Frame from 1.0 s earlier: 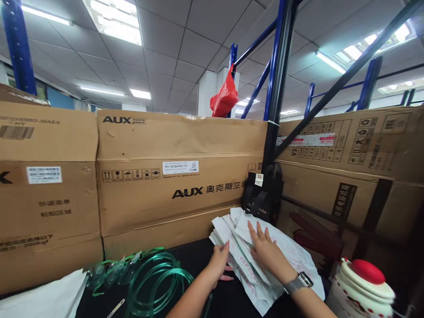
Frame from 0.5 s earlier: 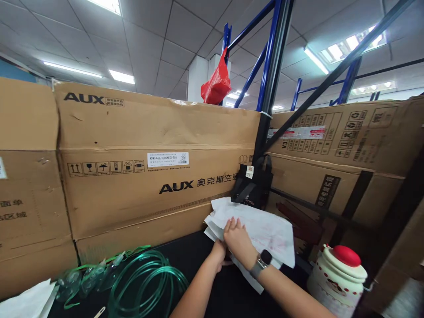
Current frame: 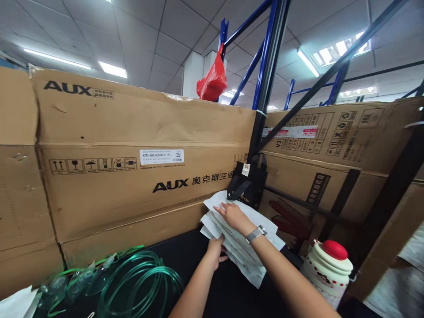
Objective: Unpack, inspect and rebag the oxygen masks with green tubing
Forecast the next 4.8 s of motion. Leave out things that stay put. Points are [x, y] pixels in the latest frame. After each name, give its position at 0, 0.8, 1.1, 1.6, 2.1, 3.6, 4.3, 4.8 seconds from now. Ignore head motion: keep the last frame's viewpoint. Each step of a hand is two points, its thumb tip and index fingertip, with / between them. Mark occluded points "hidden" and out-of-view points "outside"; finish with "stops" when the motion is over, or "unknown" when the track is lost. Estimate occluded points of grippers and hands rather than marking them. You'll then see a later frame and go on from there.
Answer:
left hand: [226, 235]/[227, 236] [224, 242]/[223, 241] [218, 249]/[216, 246] [227, 262]/[222, 256] outside/[220, 291] unknown
right hand: [218, 208]/[219, 204] [218, 222]/[216, 215] [220, 216]/[217, 206] [231, 205]/[229, 210] [188, 232]/[199, 255] outside outside unknown

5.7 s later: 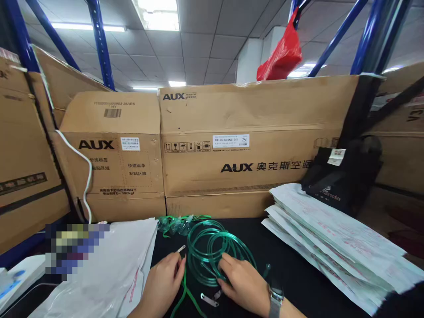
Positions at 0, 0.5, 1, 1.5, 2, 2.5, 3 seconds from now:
clear green oxygen mask: [174, 226] [174, 226] [174, 226] [173, 226] [174, 241] [174, 251] [188, 268]
left hand: [182, 261]/[180, 273] [183, 259]/[180, 271] [185, 264]/[182, 278] [178, 224]/[174, 221] [170, 238]/[171, 242] [170, 248]/[171, 255] [184, 263]/[181, 274]
right hand: [224, 284]/[223, 279] [222, 273]/[217, 267] [215, 305]/[215, 296] [215, 301]/[216, 296] [221, 294]/[220, 297] [217, 294]/[215, 290] [231, 306]/[224, 295]

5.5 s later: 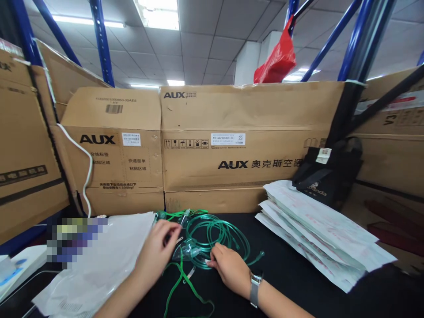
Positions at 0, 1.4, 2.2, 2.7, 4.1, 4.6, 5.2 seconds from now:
clear green oxygen mask: [190, 250] [197, 255] [198, 258] [197, 260] [197, 263] stops
metal nose clip: [208, 262] [195, 266] [195, 273] [195, 279] stops
left hand: [179, 233]/[179, 226] [191, 269]/[196, 255] [196, 275]/[193, 267] [191, 269]/[195, 262] [195, 275]/[195, 266] [196, 274]/[195, 268] [198, 280]/[193, 274]
right hand: [210, 261]/[213, 264] [199, 271]/[207, 273] [196, 282]/[206, 281] [208, 262]/[202, 269] [202, 266]/[211, 278] [204, 263]/[210, 278] [202, 266]/[208, 279]

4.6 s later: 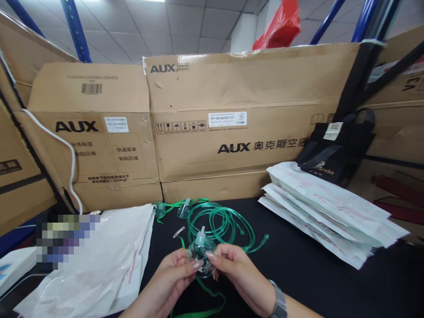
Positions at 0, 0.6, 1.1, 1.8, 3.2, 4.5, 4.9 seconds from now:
left hand: [202, 264]/[199, 258] [204, 270]/[199, 264] [205, 271]/[203, 266] [202, 264]/[199, 259] [204, 267]/[195, 263] [200, 262]/[195, 262] [203, 264]/[200, 260]

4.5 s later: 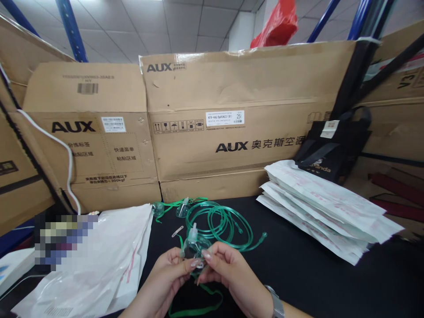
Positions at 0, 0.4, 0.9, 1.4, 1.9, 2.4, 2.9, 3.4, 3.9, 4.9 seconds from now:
left hand: [198, 260]/[193, 260] [201, 262]/[199, 258] [197, 254]/[195, 252] [195, 251]/[191, 250] [196, 254]/[192, 248] [196, 255]/[192, 250] [198, 258]/[194, 255] [203, 269]/[202, 261] [201, 263]/[201, 260] [203, 262]/[202, 259]
right hand: [206, 251]/[208, 263] [203, 254]/[211, 265] [205, 249]/[214, 259] [207, 249]/[212, 260] [206, 251]/[210, 263] [205, 254]/[209, 261] [204, 253]/[209, 257] [206, 258]/[212, 272] [208, 250]/[210, 268] [206, 252]/[212, 256]

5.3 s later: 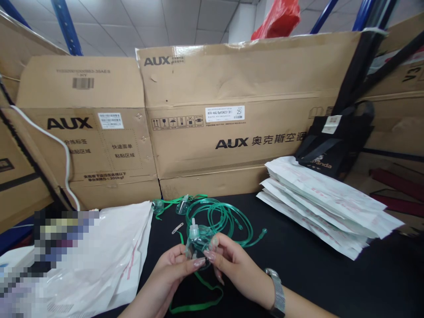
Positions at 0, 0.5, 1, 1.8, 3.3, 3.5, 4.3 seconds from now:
clear green oxygen mask: [197, 244] [198, 247] [199, 246] [199, 241] [190, 236] [179, 227] [185, 234]
green elastic strap: [199, 289] [199, 289] [199, 289] [199, 289] [199, 289] [182, 285] [262, 252]
metal nose clip: [204, 259] [206, 267] [203, 267] [203, 264] [188, 245] [179, 235] [183, 240]
left hand: [202, 260]/[198, 254] [204, 264]/[206, 262] [202, 265]/[203, 259] [201, 261]/[195, 250] [180, 237]/[180, 234] [170, 232]/[170, 226] [174, 234]/[177, 229]
right hand: [208, 252]/[213, 256] [210, 255]/[212, 265] [208, 255]/[210, 266] [205, 255]/[208, 265] [211, 236]/[208, 241] outside/[189, 295] [243, 201]/[244, 204]

